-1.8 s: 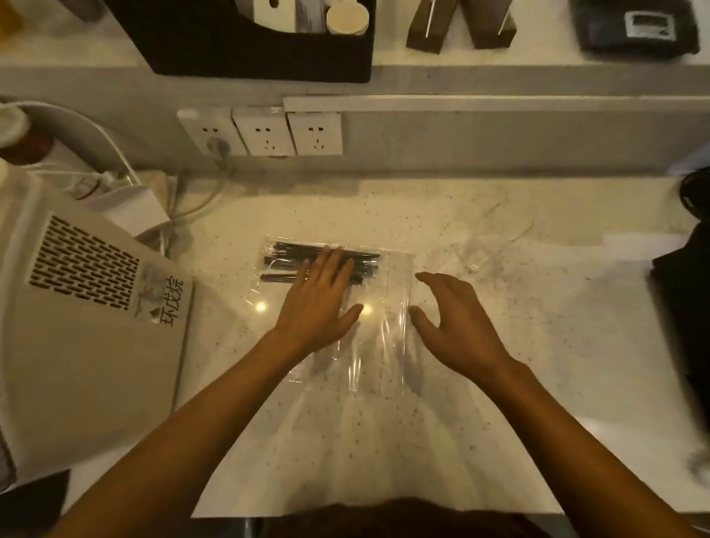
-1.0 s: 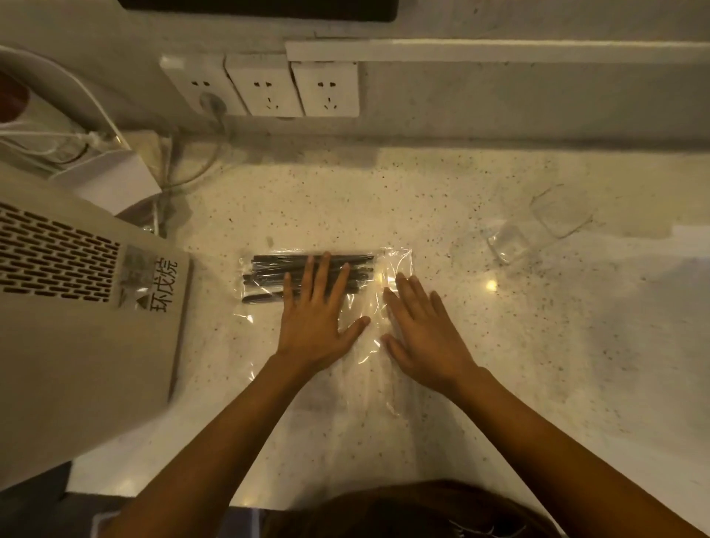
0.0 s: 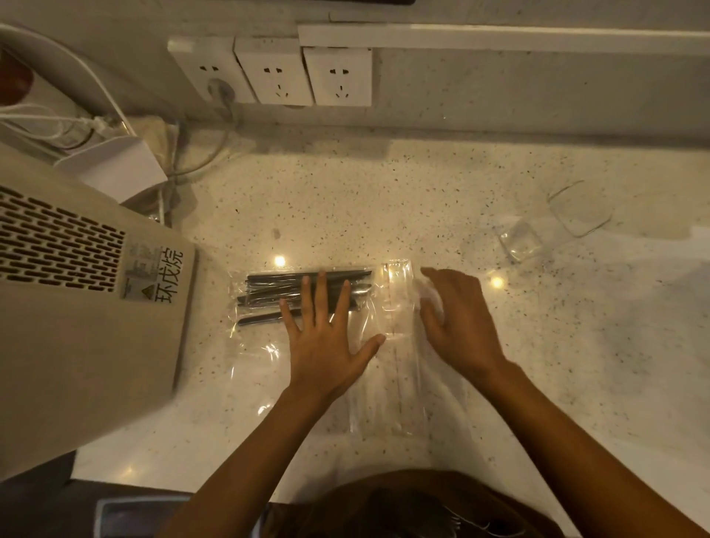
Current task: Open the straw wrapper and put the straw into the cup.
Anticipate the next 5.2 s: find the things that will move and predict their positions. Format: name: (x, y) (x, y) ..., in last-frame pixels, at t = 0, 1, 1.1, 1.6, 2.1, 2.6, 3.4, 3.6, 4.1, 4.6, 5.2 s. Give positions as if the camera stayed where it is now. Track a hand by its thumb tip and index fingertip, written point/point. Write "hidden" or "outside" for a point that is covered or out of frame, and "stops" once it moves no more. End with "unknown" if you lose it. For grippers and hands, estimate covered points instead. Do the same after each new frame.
clear plastic bag: (325, 349) (327, 351) (327, 351) (326, 351) (335, 350) (342, 354) (343, 357) (343, 360) (342, 362) (347, 368) (341, 391)
bunch of black wrapped straws: (304, 294) (304, 294) (304, 294) (304, 294) (304, 294) (304, 294) (304, 294) (304, 294) (304, 294) (304, 294) (329, 338)
left hand: (382, 333)/(343, 281) (384, 346)/(344, 292) (384, 346)/(345, 292) (381, 347)/(344, 293) (381, 344)/(344, 292) (378, 341)/(344, 291) (377, 340)/(346, 291) (376, 348)/(351, 295) (321, 438)/(310, 402) (312, 438)/(311, 416) (234, 361)/(243, 342)
right hand: (423, 301)/(426, 270) (413, 271)/(405, 267) (405, 271)/(402, 269) (391, 291)/(409, 288) (409, 286)/(418, 284) (425, 323)/(418, 321) (447, 399)/(440, 405) (448, 399)/(439, 402) (453, 397)/(445, 388) (389, 447)/(390, 404) (404, 362)/(401, 346)

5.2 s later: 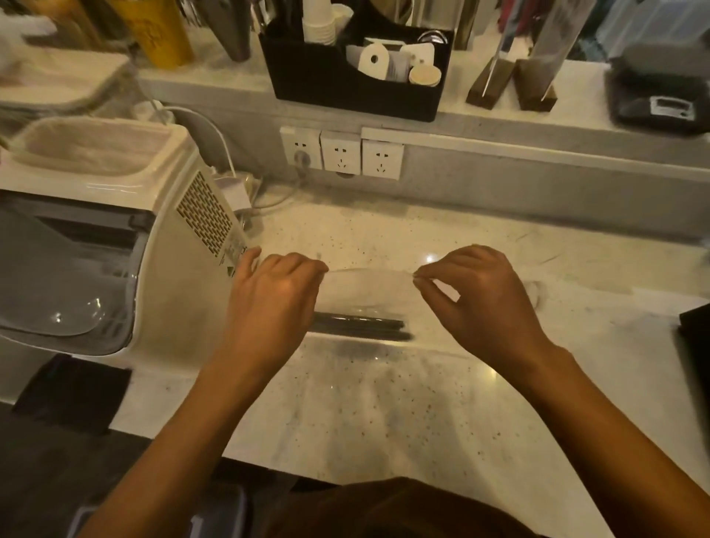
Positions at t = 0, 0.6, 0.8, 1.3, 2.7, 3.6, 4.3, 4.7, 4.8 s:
clear plastic bag: (377, 305) (374, 309) (378, 294) (362, 250) (414, 213) (416, 204) (488, 188) (524, 171) (531, 171)
bunch of black wrapped straws: (353, 326) (362, 337) (362, 325) (348, 288) (338, 265) (337, 262) (366, 247) (386, 215) (390, 209)
clear square glass cup: (522, 266) (522, 266) (522, 266) (522, 266) (522, 266) (505, 306) stops
left hand: (314, 278)/(320, 269) (338, 279)/(343, 274) (306, 263)/(284, 226) (330, 317)/(332, 312) (351, 248)/(346, 235) (355, 246)/(350, 230) (385, 223)/(380, 211) (412, 189)/(405, 180) (415, 181)/(413, 173)
right hand: (419, 283)/(417, 278) (394, 294)/(389, 294) (391, 265)/(384, 273) (365, 203)/(357, 206) (542, 253)/(569, 214) (508, 312)/(522, 254) (627, 120)/(608, 119) (677, 146)/(664, 141) (684, 156)/(667, 151)

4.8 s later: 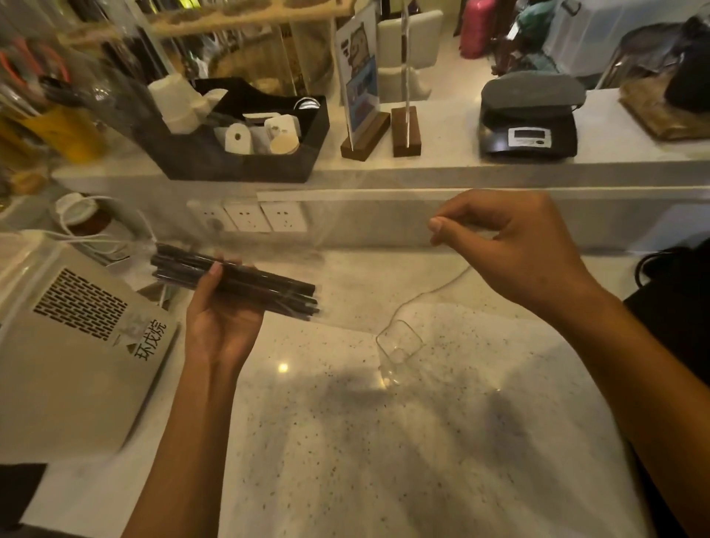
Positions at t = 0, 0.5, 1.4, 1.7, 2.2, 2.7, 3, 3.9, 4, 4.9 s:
clear plastic bag: (316, 244) (343, 237) (396, 237) (395, 239) (433, 240) (450, 235) (463, 238) (475, 249) (477, 247) (455, 233)
bunch of black wrapped straws: (235, 283) (248, 266) (326, 276) (327, 275) (377, 305) (403, 342) stops
left hand: (226, 263)/(225, 255) (249, 252)/(249, 243) (311, 223)/(305, 208) (317, 220)/(314, 202) (346, 204)/(341, 187) (367, 199)/(362, 183) (354, 202)/(370, 184) (350, 220)/(369, 212) (349, 221)/(368, 216) (322, 175)/(337, 172)
right hand: (435, 219)/(428, 213) (479, 261)/(466, 259) (517, 318)/(503, 314) (526, 321)/(516, 317) (561, 324)/(547, 317) (569, 333)/(558, 325) (569, 340)/(557, 333) (561, 355)/(551, 346) (563, 357)/(554, 347) (556, 297)/(548, 289)

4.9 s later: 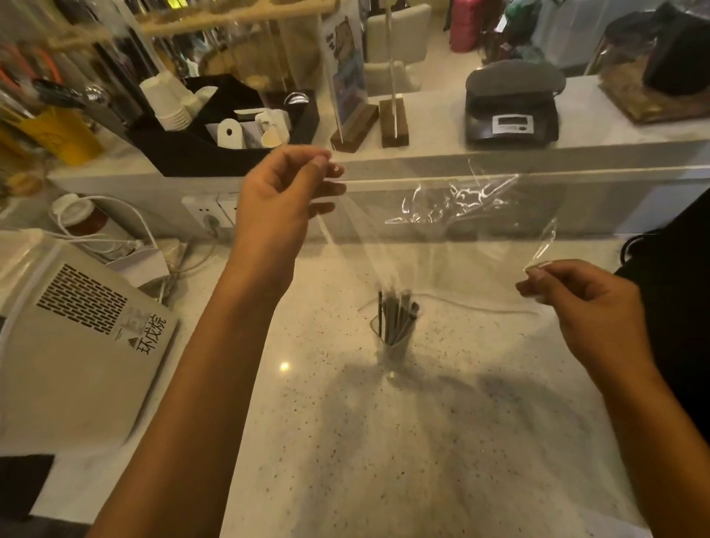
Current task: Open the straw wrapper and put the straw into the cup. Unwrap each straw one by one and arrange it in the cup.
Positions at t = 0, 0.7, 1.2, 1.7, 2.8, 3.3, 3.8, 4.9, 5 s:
clear plastic bag: (433, 205) (258, 197) (217, 277) (252, 387) (258, 360) (240, 359) stops
left hand: (311, 160)/(324, 158) (71, 128)/(83, 125) (125, 283)/(132, 282) (187, 339)/(194, 341) (225, 373)/(220, 345) (271, 376)/(269, 352) (366, 345)/(357, 313) (395, 315)/(378, 279) (395, 314)/(378, 278)
right hand: (537, 271)/(529, 264) (375, 243)/(366, 241) (280, 316)/(272, 324) (291, 372)/(286, 379) (279, 379)/(295, 349) (314, 384)/(325, 360) (417, 354)/(419, 351) (394, 320)/(414, 311) (394, 319)/(413, 310)

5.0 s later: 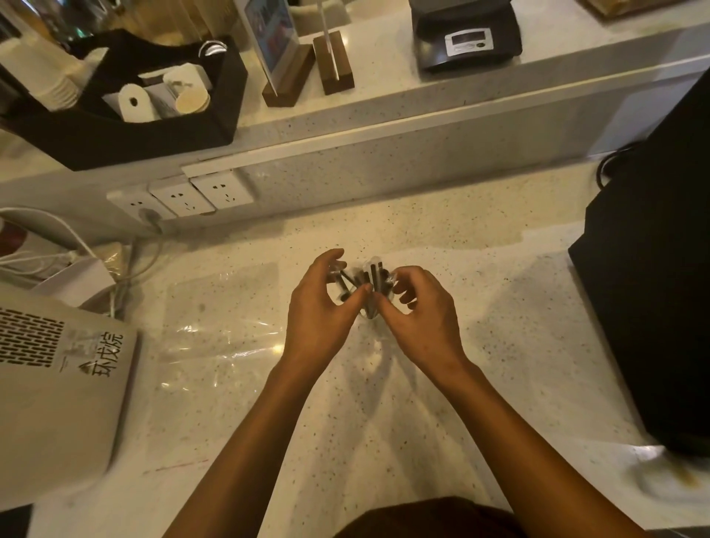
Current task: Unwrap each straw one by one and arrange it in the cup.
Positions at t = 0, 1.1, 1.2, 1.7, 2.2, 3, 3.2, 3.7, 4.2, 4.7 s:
thick black straw: hidden (389, 278) (388, 282) (385, 285) (394, 290) (384, 374) (374, 366) (355, 314) (333, 298) (338, 299)
left hand: (368, 284)/(343, 248) (350, 288)/(326, 261) (347, 291)/(325, 264) (336, 298)/(322, 277) (323, 305)/(317, 299) (335, 329)/(353, 336) (320, 320)/(338, 324) (308, 277)/(316, 272) (311, 276)/(305, 266) (326, 277)/(320, 266)
right hand: (368, 290)/(387, 276) (378, 276)/(382, 269) (372, 285)/(378, 275) (376, 286)/(379, 276) (403, 274)/(408, 256) (430, 428)/(426, 387) (425, 423)/(422, 381) (397, 359)/(394, 346) (377, 335)/(379, 315) (379, 335)/(379, 320)

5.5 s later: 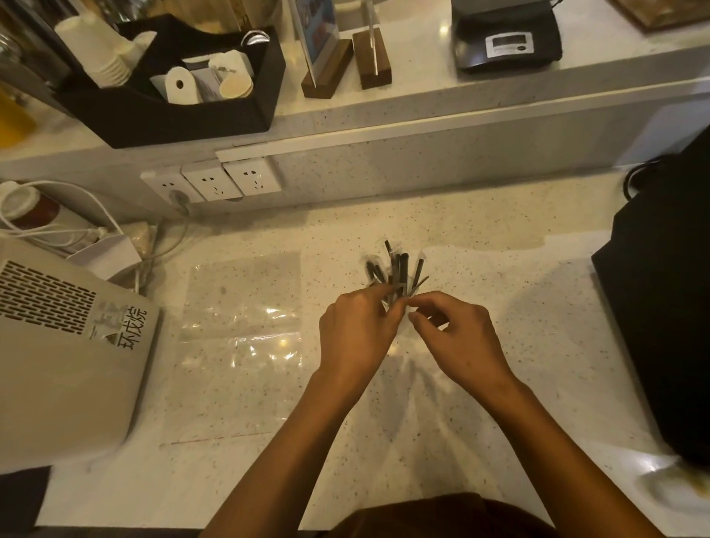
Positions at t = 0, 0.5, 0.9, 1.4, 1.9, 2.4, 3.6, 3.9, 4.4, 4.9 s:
thin black straw: hidden hidden hidden (375, 274) (364, 273) (335, 229) (323, 234) (350, 241) (382, 279) hidden
left hand: (406, 291)/(395, 280) (369, 295)/(359, 284) (371, 270)/(363, 263) (370, 261)/(366, 257) (345, 246)/(343, 239) (250, 182)/(263, 174) (277, 190)/(283, 179) (318, 204)/(318, 194) (379, 272)/(379, 264) (384, 284)/(379, 275)
right hand: (413, 309)/(406, 299) (416, 270)/(426, 247) (398, 268)/(402, 253) (395, 266)/(398, 258) (395, 263)/(398, 253) (369, 258)/(365, 249) (430, 249)/(426, 247) (427, 244)/(424, 242) (403, 241)/(403, 230) (398, 264)/(402, 254)

